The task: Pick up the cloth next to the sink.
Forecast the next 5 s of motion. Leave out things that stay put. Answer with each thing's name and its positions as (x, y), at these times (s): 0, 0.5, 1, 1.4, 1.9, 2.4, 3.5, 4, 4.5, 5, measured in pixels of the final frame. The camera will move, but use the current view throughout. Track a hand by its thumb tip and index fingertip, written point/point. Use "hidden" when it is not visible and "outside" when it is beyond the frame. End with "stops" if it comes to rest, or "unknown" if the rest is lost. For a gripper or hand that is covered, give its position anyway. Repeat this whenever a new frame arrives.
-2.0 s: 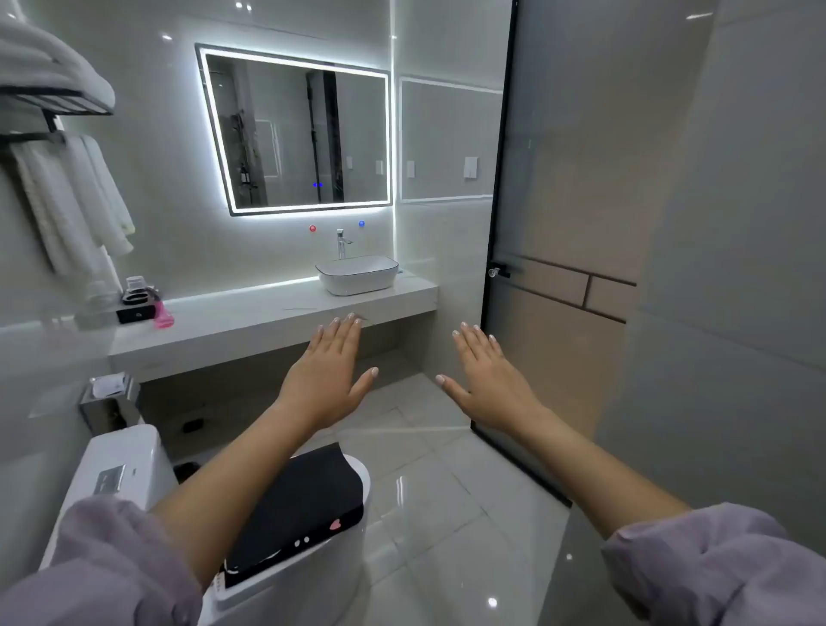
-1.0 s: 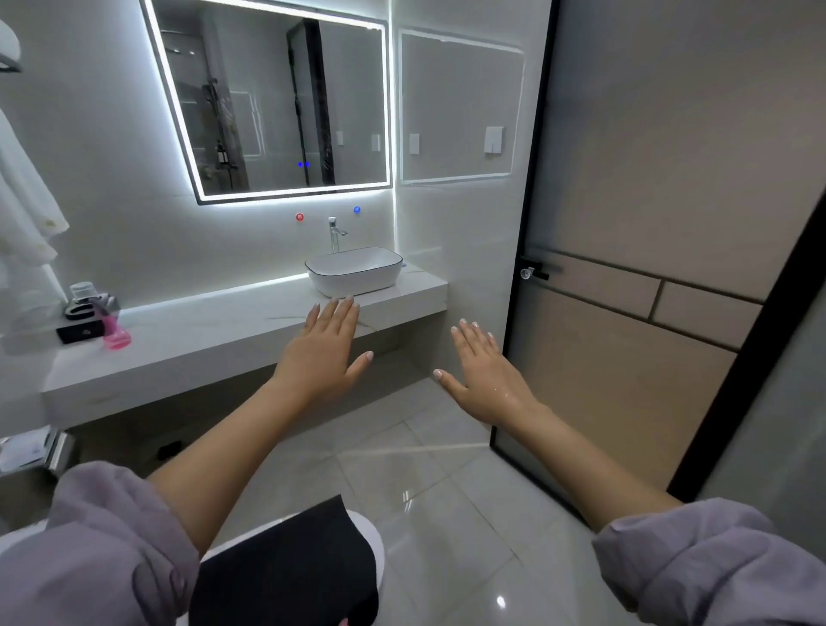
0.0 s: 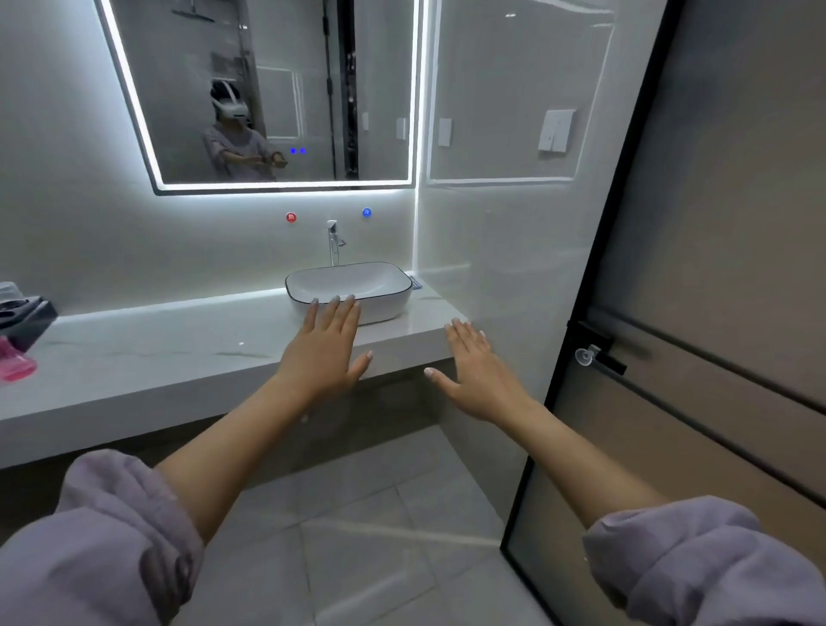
left hand: (371, 346)/(356, 295) (380, 311)/(360, 274) (345, 258)/(330, 232) (338, 245)/(325, 223) (347, 234)/(333, 217) (357, 233)/(342, 220) (387, 255)/(378, 254) (397, 273)/(391, 274) (399, 283)/(396, 285) (399, 287)/(396, 288)
right hand: (427, 365)/(451, 318) (426, 314)/(439, 280) (386, 255)/(396, 229) (374, 241)/(383, 221) (374, 227)/(379, 212) (382, 228)/(385, 215) (406, 265)/(413, 262) (412, 278)/(419, 276) (413, 284)/(419, 285) (408, 285)/(414, 288)

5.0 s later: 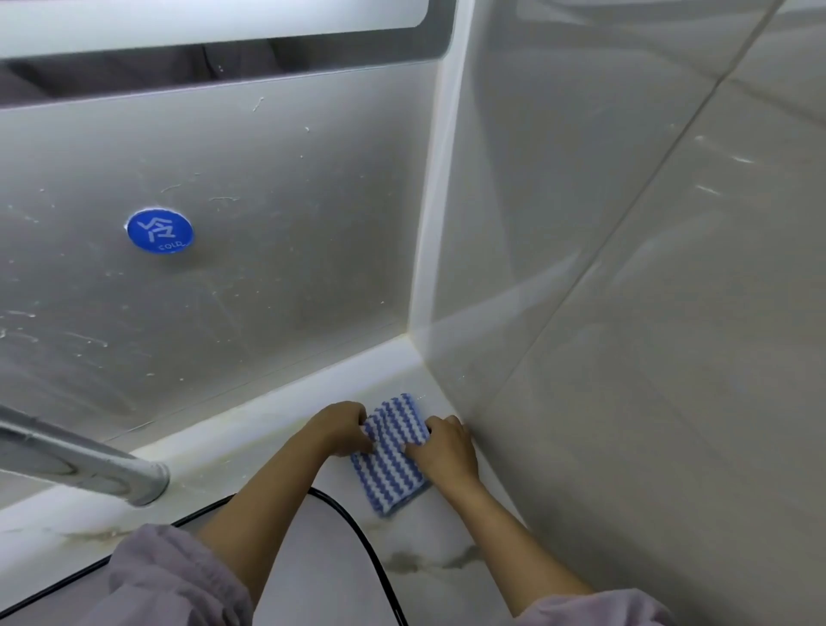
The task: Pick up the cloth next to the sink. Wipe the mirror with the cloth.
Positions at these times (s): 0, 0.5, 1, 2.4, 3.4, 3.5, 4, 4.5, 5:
blue and white striped cloth: (391, 453) (394, 399) (348, 442) outside hidden hidden hidden hidden hidden
left hand: (374, 441)/(364, 426) (372, 380)/(364, 369) (291, 461)/(282, 405) unknown
right hand: (404, 441)/(421, 435) (408, 400)/(407, 394) (381, 427)/(370, 422) unknown

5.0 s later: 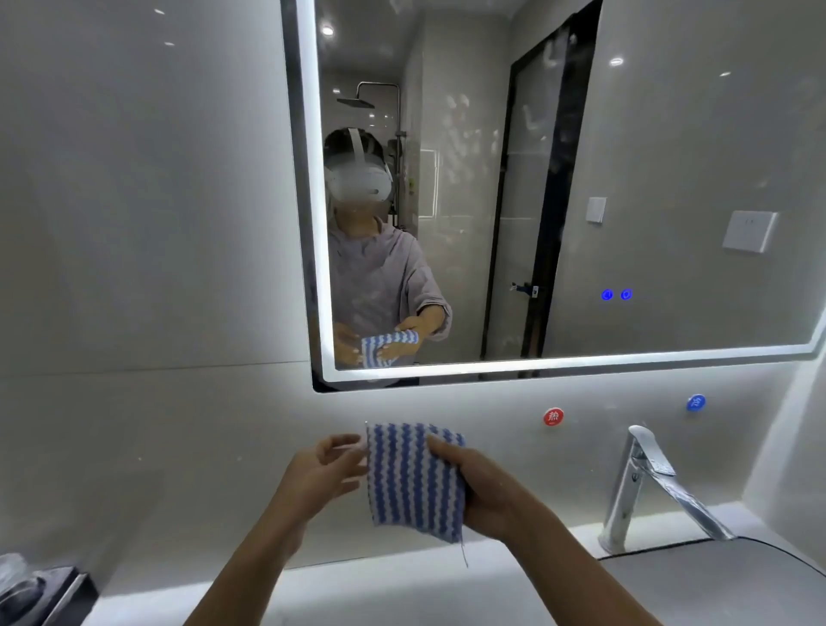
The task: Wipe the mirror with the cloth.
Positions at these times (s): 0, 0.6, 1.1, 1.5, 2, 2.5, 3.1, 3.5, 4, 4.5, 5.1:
blue and white striped cloth: (416, 480) (425, 253) (411, 286) (409, 293) (401, 286) (385, 338) (440, 248) (466, 212) (431, 308) (406, 243) (386, 188)
left hand: (365, 448)/(364, 444) (337, 276)/(324, 227) (355, 267)/(336, 218) (355, 267)/(335, 217) (352, 265)/(334, 219) (349, 264)/(336, 217) (349, 265)/(337, 219) (350, 268)/(336, 220) stops
right hand: (423, 443)/(409, 457) (397, 273)/(409, 225) (370, 321)/(387, 272) (366, 331)/(385, 280) (363, 319)/(374, 269) (355, 378)/(360, 325) (407, 274)/(414, 231) (425, 236)/(443, 192) (409, 333)/(404, 296) (389, 265)/(379, 228) (368, 213)/(358, 172)

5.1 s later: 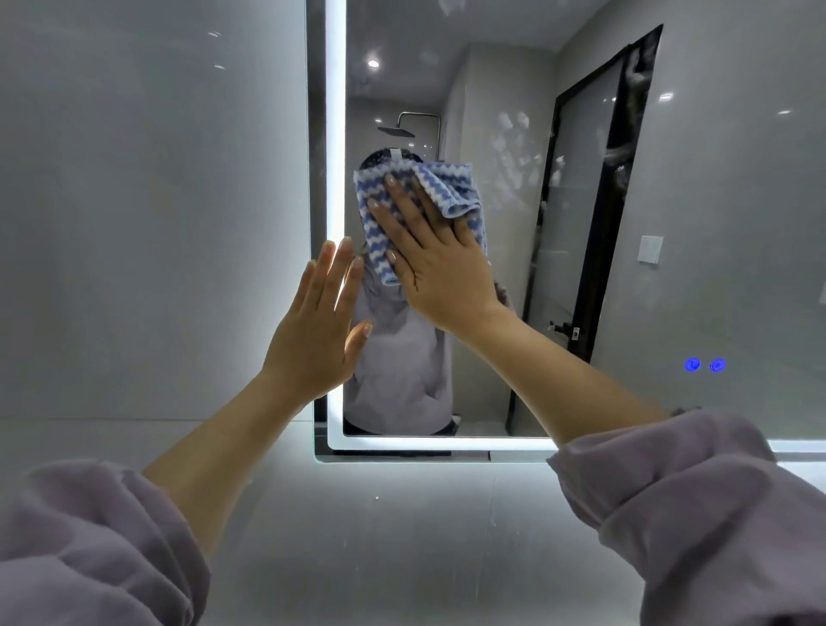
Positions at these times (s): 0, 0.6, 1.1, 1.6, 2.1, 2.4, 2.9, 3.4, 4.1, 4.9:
blue and white striped cloth: (419, 221) (436, 313) (413, 182) (414, 153) (420, 248) (494, 196) (548, 185) (480, 227) (594, 217) (426, 185)
right hand: (395, 250)/(387, 201) (416, 344)/(401, 300) (387, 212)/(378, 159) (385, 182)/(379, 126) (395, 278)/(385, 230) (460, 224)/(463, 169) (506, 207)/(527, 153) (448, 255)/(446, 204) (556, 229)/(585, 185) (400, 218)/(389, 165)

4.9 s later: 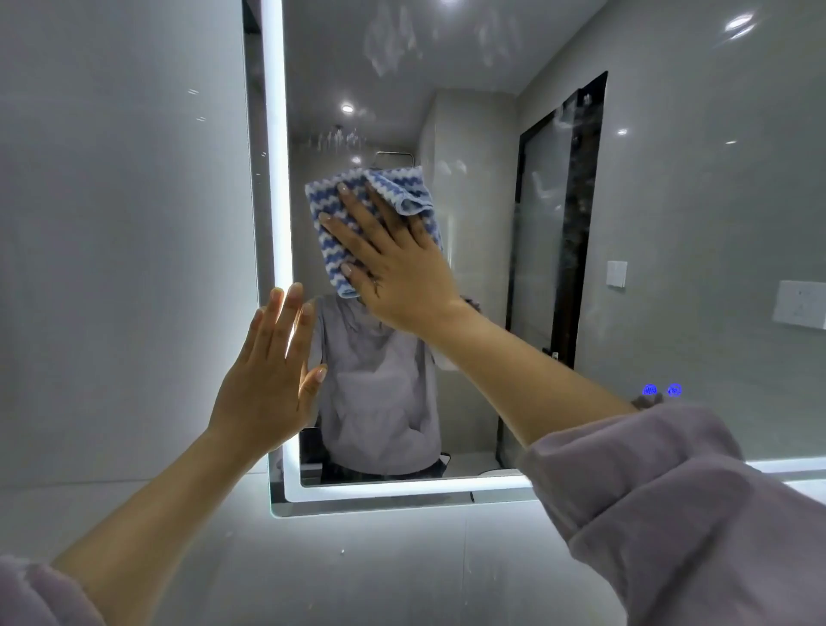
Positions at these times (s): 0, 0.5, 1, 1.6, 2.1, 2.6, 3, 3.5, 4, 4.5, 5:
blue and white striped cloth: (372, 230) (511, 169) (352, 174) (412, 145) (435, 143) (340, 139) (485, 145) (462, 133) (442, 125) (442, 126) (382, 102)
left hand: (329, 362)/(308, 305) (329, 362)/(309, 307) (326, 366)/(309, 307) (326, 364)/(309, 307) (328, 365)/(309, 308) (328, 364)/(309, 306) (327, 367)/(308, 307) (325, 364)/(308, 308) (335, 294)/(303, 243) (352, 213)/(304, 138) (352, 219)/(303, 141)
right hand: (348, 263)/(335, 213) (469, 185)/(499, 135) (311, 203)/(315, 146) (369, 172)/(380, 112) (390, 164)/(409, 104) (311, 172)/(302, 115) (441, 171)/(457, 115) (419, 154)/(435, 98) (400, 151)/(411, 88) (399, 149)/(411, 83) (345, 132)/(341, 63)

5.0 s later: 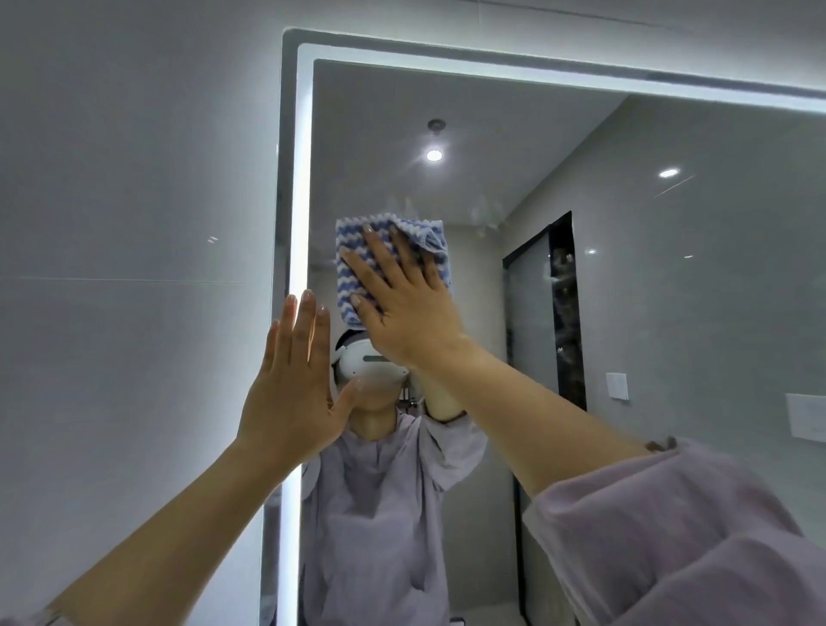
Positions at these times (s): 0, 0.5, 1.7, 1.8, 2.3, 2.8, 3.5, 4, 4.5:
blue and white striped cloth: (392, 268) (503, 242) (354, 226) (357, 224) (540, 207) (438, 191) (403, 177) (554, 180) (412, 185)
right hand: (359, 294)/(357, 241) (471, 255)/(481, 207) (313, 252)/(311, 198) (321, 251)/(314, 199) (501, 214)/(516, 174) (396, 203)/(406, 157) (368, 191)/(376, 139) (515, 183)/(543, 148) (373, 197)/(387, 147)

